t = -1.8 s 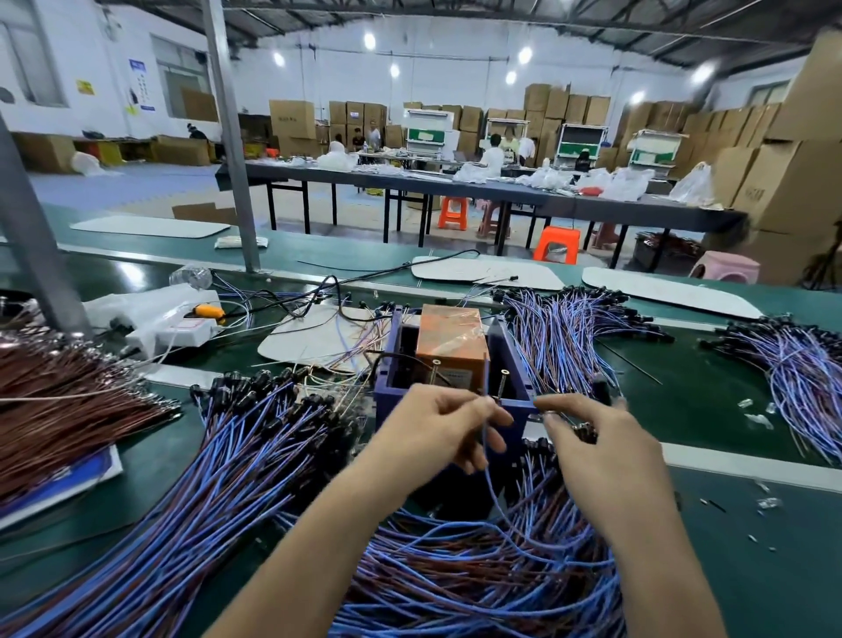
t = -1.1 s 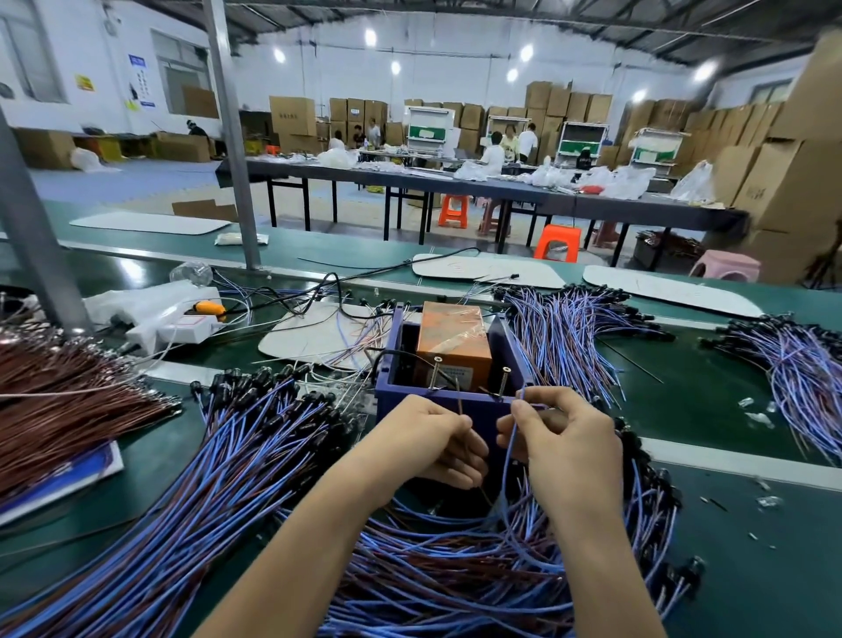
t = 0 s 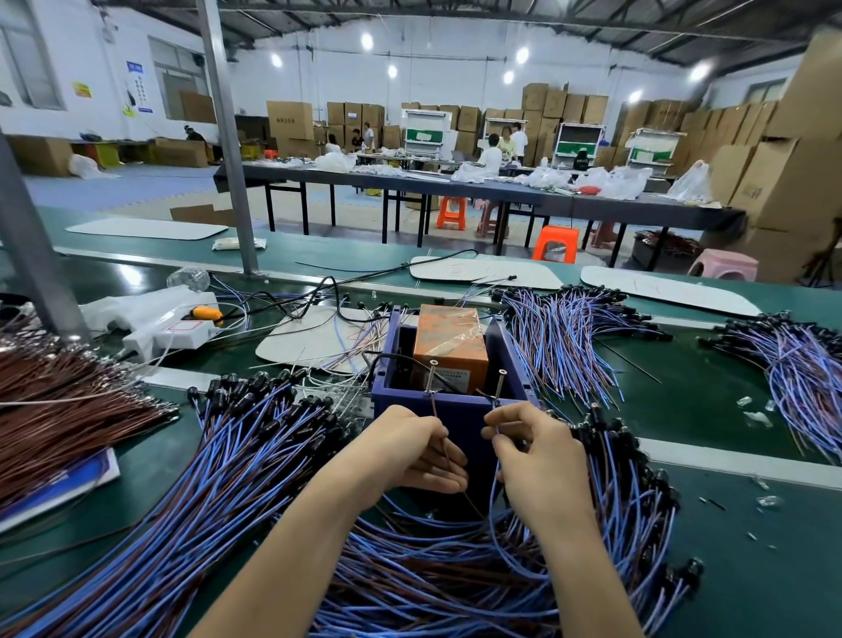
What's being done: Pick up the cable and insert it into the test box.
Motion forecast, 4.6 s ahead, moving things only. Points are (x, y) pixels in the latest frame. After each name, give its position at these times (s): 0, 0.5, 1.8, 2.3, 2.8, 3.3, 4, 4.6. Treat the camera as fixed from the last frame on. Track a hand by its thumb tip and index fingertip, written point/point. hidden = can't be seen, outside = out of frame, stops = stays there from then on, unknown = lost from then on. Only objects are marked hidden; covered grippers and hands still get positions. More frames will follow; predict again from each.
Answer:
blue and brown cable with black lamp: hidden hidden (220, 449) (332, 459) (510, 450) (542, 470) (495, 551) (491, 550)
left hand: (442, 433)/(463, 468) (429, 467)/(469, 484) (337, 367)/(341, 349) (462, 391)/(484, 354) (384, 413)/(387, 419) (339, 354)/(347, 344) (465, 375)/(465, 361) (467, 381)/(469, 380)
right hand: (496, 431)/(481, 422) (486, 441)/(476, 437) (441, 440)/(424, 438) (495, 400)/(471, 380) (693, 428)/(735, 428) (646, 428)/(660, 426) (440, 398)/(436, 387) (477, 397)/(467, 390)

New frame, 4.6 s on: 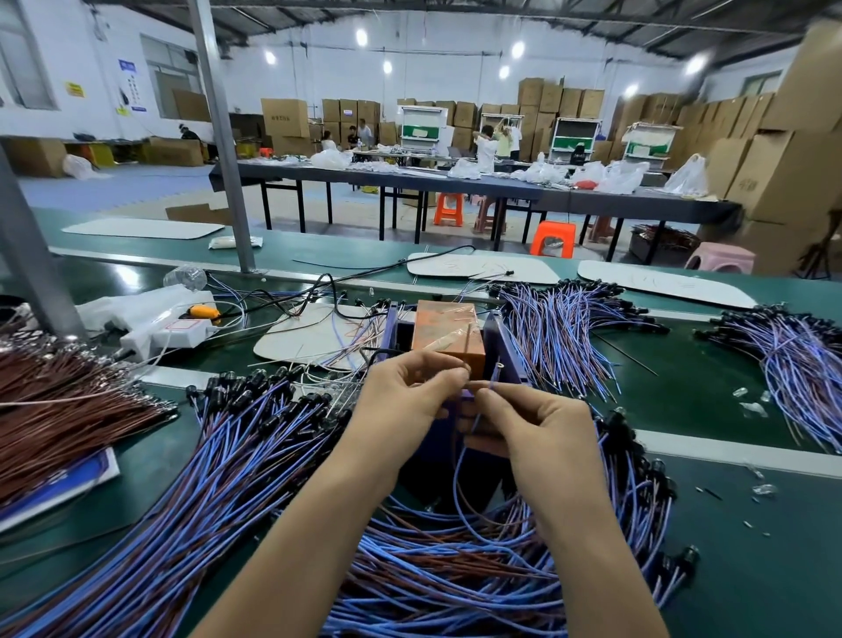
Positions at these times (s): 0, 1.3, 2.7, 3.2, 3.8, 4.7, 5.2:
blue and brown cable with black lamp: hidden hidden (236, 474) (337, 435) (483, 426) (505, 506) (531, 495)
left hand: (464, 374)/(466, 373) (410, 408)/(412, 425) (309, 397)/(312, 396) (437, 373)/(454, 354) (361, 408)/(359, 416) (434, 426)/(435, 416) (451, 384)/(449, 386)
right hand: (474, 391)/(463, 384) (500, 411)/(479, 409) (414, 493)/(407, 499) (474, 378)/(443, 349) (608, 398)/(622, 386) (426, 437)/(415, 419) (490, 407)/(482, 404)

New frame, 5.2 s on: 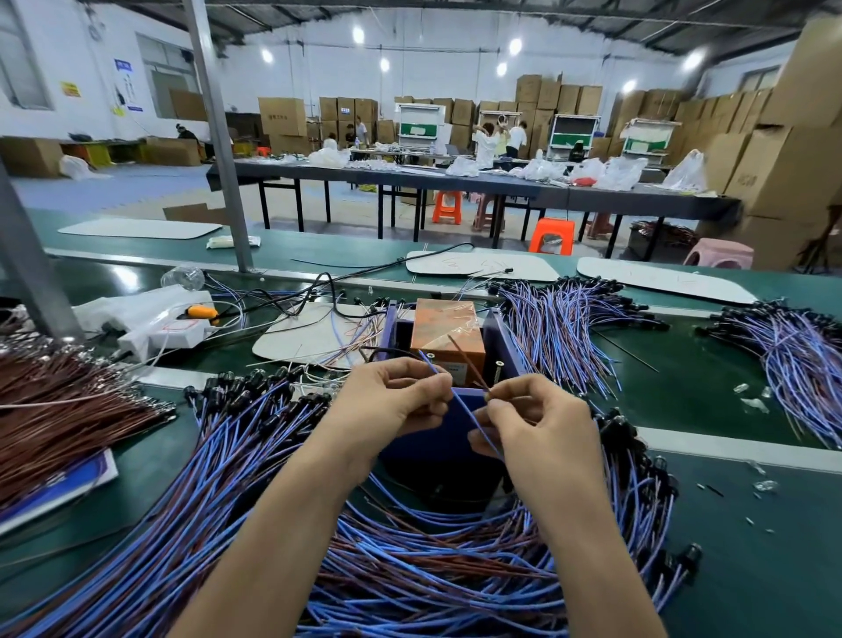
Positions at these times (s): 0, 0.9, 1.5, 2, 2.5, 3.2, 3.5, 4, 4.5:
blue and brown cable with black lamp: (533, 493) (525, 482) (508, 510) hidden hidden hidden hidden hidden hidden
blue and brown cable with black lamp: hidden hidden hidden hidden hidden hidden (220, 494) (301, 422) (527, 448)
left hand: (451, 382)/(449, 384) (432, 400)/(436, 425) (355, 403)/(369, 417) (308, 433)/(335, 419) (313, 429)/(327, 411) (306, 435)/(313, 420) (292, 425)/(306, 420) (430, 364)/(420, 348) (414, 422)/(415, 432)
right hand: (491, 405)/(482, 402) (545, 405)/(531, 408) (465, 435)/(457, 447) (405, 501)/(394, 493) (407, 511)/(400, 486) (419, 508)/(412, 484) (418, 510)/(409, 483) (416, 427)/(388, 412) (652, 392)/(658, 378)

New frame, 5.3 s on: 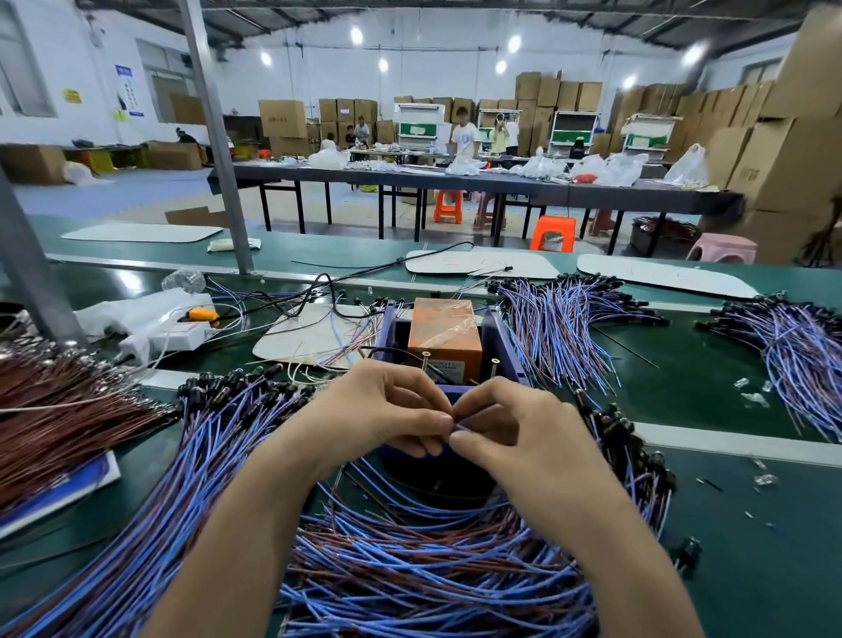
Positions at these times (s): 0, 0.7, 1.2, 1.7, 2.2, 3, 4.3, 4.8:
blue and brown cable with black lamp: (507, 506) (496, 514) (493, 520) (493, 521) hidden hidden hidden hidden
blue and brown cable with black lamp: hidden hidden hidden hidden (229, 521) (369, 471) (510, 544) (517, 546)
left hand: (452, 427)/(453, 421) (438, 378)/(449, 388) (433, 393)/(442, 407) (431, 397)/(439, 409) (284, 465)/(292, 462) (469, 403)/(478, 388) (459, 401)/(456, 402) (456, 409)/(453, 415)
right hand: (447, 435)/(445, 421) (544, 402)/(524, 391) (548, 415)/(525, 400) (545, 413)/(520, 401) (411, 496)/(394, 498) (448, 395)/(432, 374) (449, 419)/(444, 432) (461, 427)/(461, 432)

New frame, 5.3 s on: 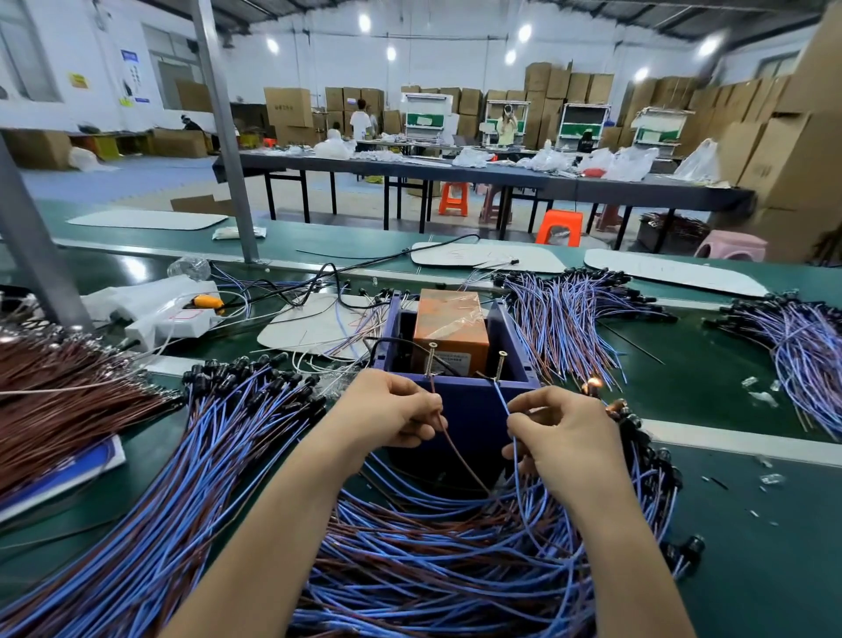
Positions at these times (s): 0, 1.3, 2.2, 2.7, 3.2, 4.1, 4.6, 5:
blue and brown cable with black lamp: hidden (231, 495) (287, 410) (440, 357) (524, 469) (502, 538) (498, 532) (477, 527)
left hand: (439, 397)/(442, 413) (302, 408)/(303, 398) (390, 332)/(403, 322) (434, 362)/(447, 360) (380, 373)/(379, 380) (438, 387)/(434, 392) (417, 388)/(414, 391) (409, 392)/(403, 400)
right hand: (509, 422)/(506, 414) (440, 461)/(422, 462) (436, 404)/(399, 390) (585, 347)/(572, 299) (625, 381)/(638, 350) (546, 390)/(546, 400) (541, 410)/(542, 420) (536, 405)/(538, 418)

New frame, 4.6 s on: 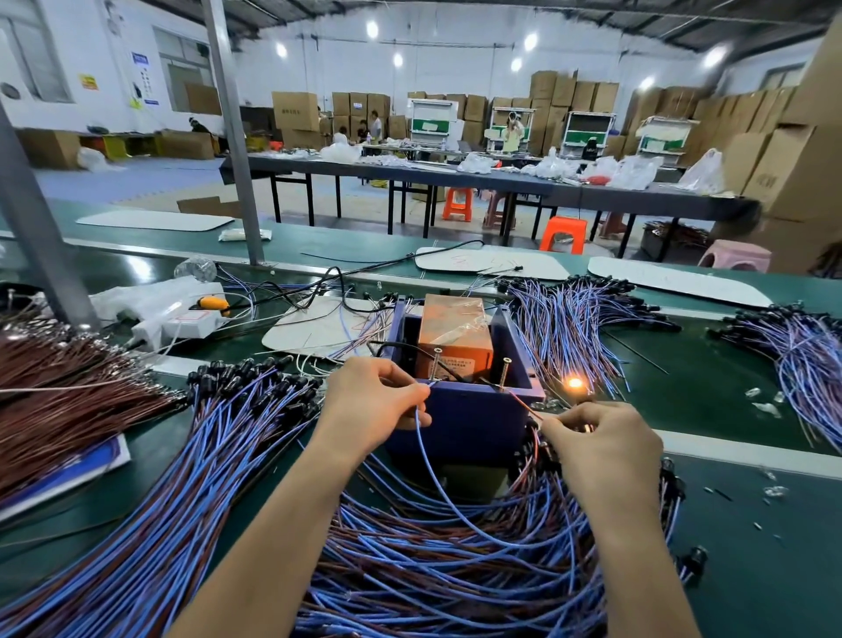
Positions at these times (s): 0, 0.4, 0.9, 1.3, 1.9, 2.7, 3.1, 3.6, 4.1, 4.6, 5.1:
blue and brown cable with black lamp: (500, 539) (479, 534) hidden hidden hidden hidden hidden hidden hidden hidden hidden
blue and brown cable with black lamp: hidden hidden hidden hidden hidden (246, 487) (249, 433) (461, 401) (510, 487) (498, 528) (497, 539)
left hand: (421, 393)/(418, 396) (413, 397)/(407, 405) (312, 448)/(325, 431) (304, 432)/(315, 427) (342, 430)/(325, 431) (328, 433)/(332, 420) (319, 372)/(327, 365) (451, 399)/(462, 411) (378, 388)/(374, 386) (457, 379)/(460, 374) (440, 397)/(435, 400)
right hand: (545, 417)/(546, 428) (540, 413)/(542, 425) (551, 376)/(551, 382) (570, 378)/(570, 373) (546, 375)/(545, 369) (494, 386)/(478, 381) (480, 392)/(460, 399) (559, 375)/(554, 352) (620, 410)/(646, 335) (485, 403)/(483, 388) (518, 421)/(513, 412)

